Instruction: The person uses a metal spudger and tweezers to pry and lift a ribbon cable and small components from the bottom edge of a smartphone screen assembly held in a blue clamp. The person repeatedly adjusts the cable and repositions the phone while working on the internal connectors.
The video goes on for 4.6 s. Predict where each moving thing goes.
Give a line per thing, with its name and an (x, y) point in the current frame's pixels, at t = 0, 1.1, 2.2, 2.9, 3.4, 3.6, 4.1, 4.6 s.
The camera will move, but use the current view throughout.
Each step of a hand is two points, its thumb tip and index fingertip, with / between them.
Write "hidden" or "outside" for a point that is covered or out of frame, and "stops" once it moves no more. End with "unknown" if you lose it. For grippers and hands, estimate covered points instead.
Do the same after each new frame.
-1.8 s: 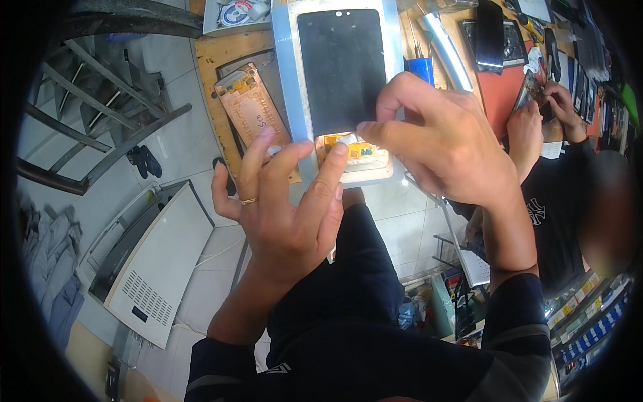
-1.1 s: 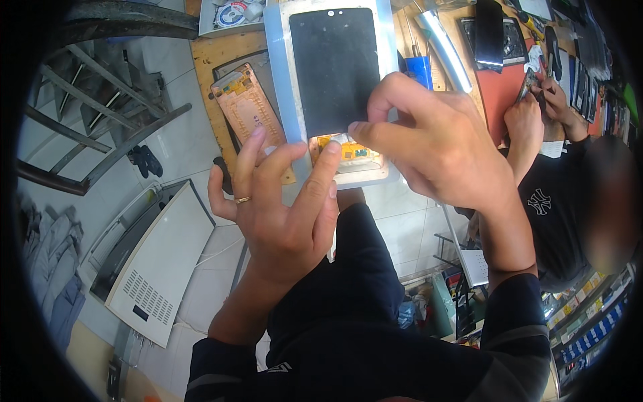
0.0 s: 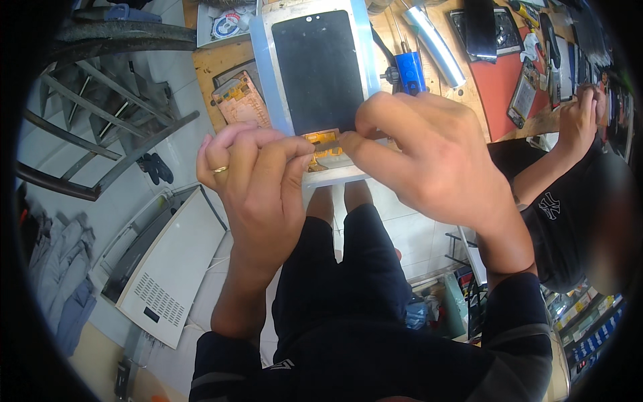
thin metal pry blade: (328, 145) (325, 149) (323, 152) (323, 150) (322, 150) (323, 151) (321, 159) (359, 134)
left hand: (300, 155)/(300, 152) (296, 163)/(297, 158) (293, 170)/(295, 166) (291, 168)/(295, 167) (291, 169)/(294, 167) (293, 169)/(294, 167) (293, 172)/(294, 170) (306, 194)/(309, 189)
right hand: (379, 154)/(363, 141) (372, 160)/(361, 142) (369, 172)/(359, 151) (367, 168)/(358, 150) (366, 169)/(363, 155) (359, 168)/(366, 157) (357, 169)/(353, 153) (405, 147)/(397, 132)

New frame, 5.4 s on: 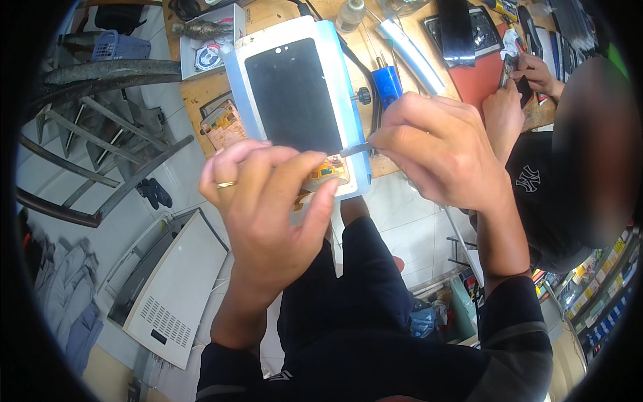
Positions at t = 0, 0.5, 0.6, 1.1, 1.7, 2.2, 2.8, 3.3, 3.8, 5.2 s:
thin metal pry blade: (356, 150) (351, 164) (349, 165) (348, 169) (347, 167) (334, 160) (333, 151) (327, 154) (316, 151) (310, 152)
left hand: (319, 185)/(314, 169) (322, 176)/(325, 167) (322, 174)/(325, 168) (322, 172)/(322, 168) (300, 177)/(303, 168) (311, 206)/(309, 186) (312, 214)/(299, 184) stops
right hand: (390, 153)/(393, 142) (391, 170)/(382, 155) (389, 173)/(380, 156) (381, 178)/(387, 168) (379, 173)/(383, 163) (372, 164)/(370, 154) (394, 148)/(365, 134) (378, 149)/(348, 139) (366, 144)/(336, 136) (363, 138)/(340, 131)

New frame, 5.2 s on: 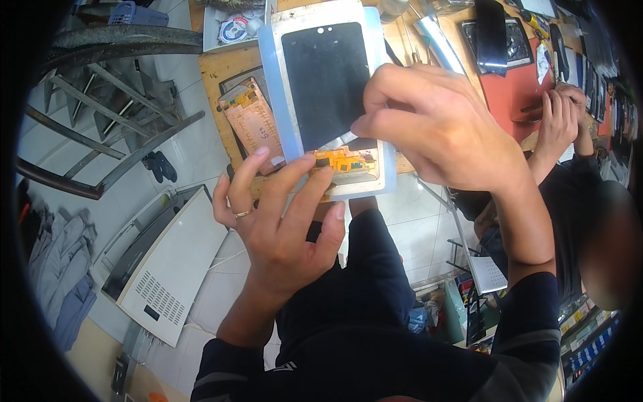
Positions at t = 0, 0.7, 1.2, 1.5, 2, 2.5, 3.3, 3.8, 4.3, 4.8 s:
thin metal pry blade: (339, 142) (334, 144) (345, 143) (362, 146) (365, 148) (379, 149) (371, 155) (362, 154) (361, 153) (410, 11)
left hand: (330, 209)/(323, 176) (331, 209)/(322, 176) (321, 188)/(312, 153) (325, 192)/(314, 154) (327, 183)/(320, 153) (326, 165)/(325, 155) (319, 158)/(322, 153) (320, 156)/(323, 153) (313, 155)/(318, 153) (311, 160)/(315, 155)
right hand: (395, 134)/(374, 124) (382, 136)/(362, 128) (397, 140)/(378, 133) (418, 143)/(397, 130) (414, 146)/(400, 136) (428, 146)/(414, 134) (415, 156)/(400, 143) (403, 152)/(386, 141) (407, 149)/(389, 139) (382, 17)/outside

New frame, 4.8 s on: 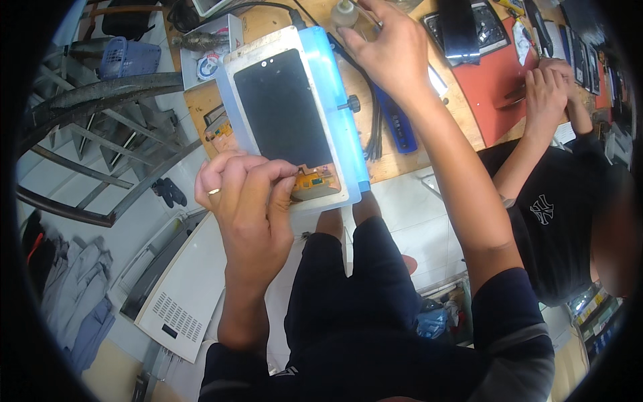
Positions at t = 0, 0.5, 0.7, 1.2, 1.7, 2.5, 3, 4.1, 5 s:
thin metal pry blade: (370, 17) (430, 119) (398, 134) (377, 138) (358, 136) (357, 148) (357, 155) (347, 167) (336, 166)
clear needle-tip squeeze bottle: (347, 18) (423, 102) (403, 110) (381, 116) (367, 112) (350, 12) (333, 23) (333, 23) hidden
right hand: (344, 29)/outside (459, 108)/(419, 76) (432, 98)/(390, 81) (413, 107)/(374, 91) (398, 101)/(353, 92) (367, 15)/outside (385, 149)/(392, 135) (372, 165)/(372, 153) (369, 167)/(364, 159)

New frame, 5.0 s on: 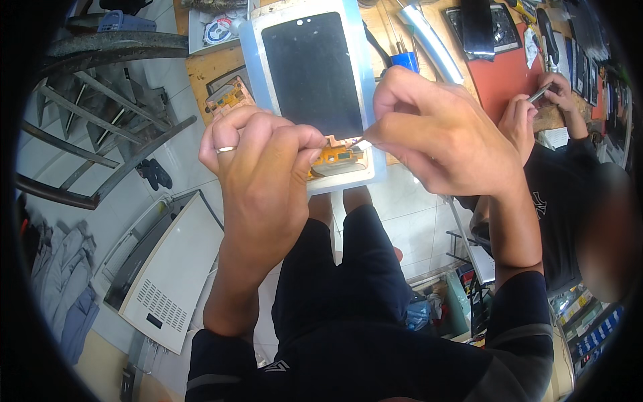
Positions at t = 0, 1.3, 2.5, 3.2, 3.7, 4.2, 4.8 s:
thin metal pry blade: (357, 143) (342, 145) (351, 138) (373, 142) (382, 139) (380, 142) (378, 144)
left hand: (308, 147)/(311, 144) (282, 164)/(309, 147) (298, 151)/(308, 137) (312, 168)/(312, 158) (310, 159)/(311, 151) stops
right hand: (390, 146)/(388, 137) (381, 143)/(370, 134) (404, 128)/(377, 119) (414, 125)/(395, 119) (426, 125)/(406, 120) (427, 130)/(404, 121) (428, 127)/(404, 124)

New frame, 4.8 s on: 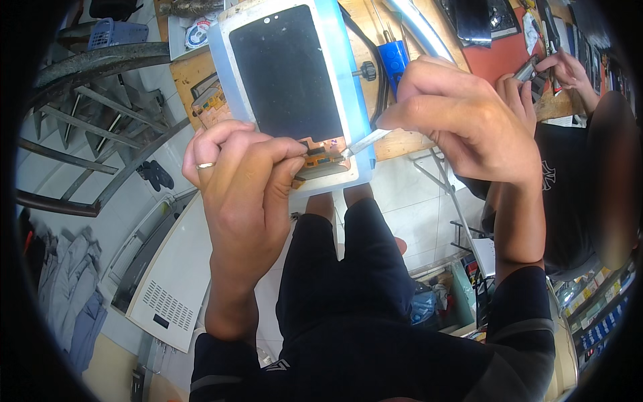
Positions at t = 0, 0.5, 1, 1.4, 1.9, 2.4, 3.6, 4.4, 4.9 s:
thin metal pry blade: (365, 142) (366, 144) (371, 144) (370, 145) (368, 145) (365, 144) (356, 146) (347, 148) (344, 148)
right hand: (419, 121)/(392, 119) (425, 120)/(396, 122) (439, 121)/(405, 122) (439, 123)/(404, 122) (435, 122)/(399, 125) (429, 119)/(391, 123) (415, 127)/(379, 127) (407, 129)/(369, 130) (404, 130)/(362, 133)

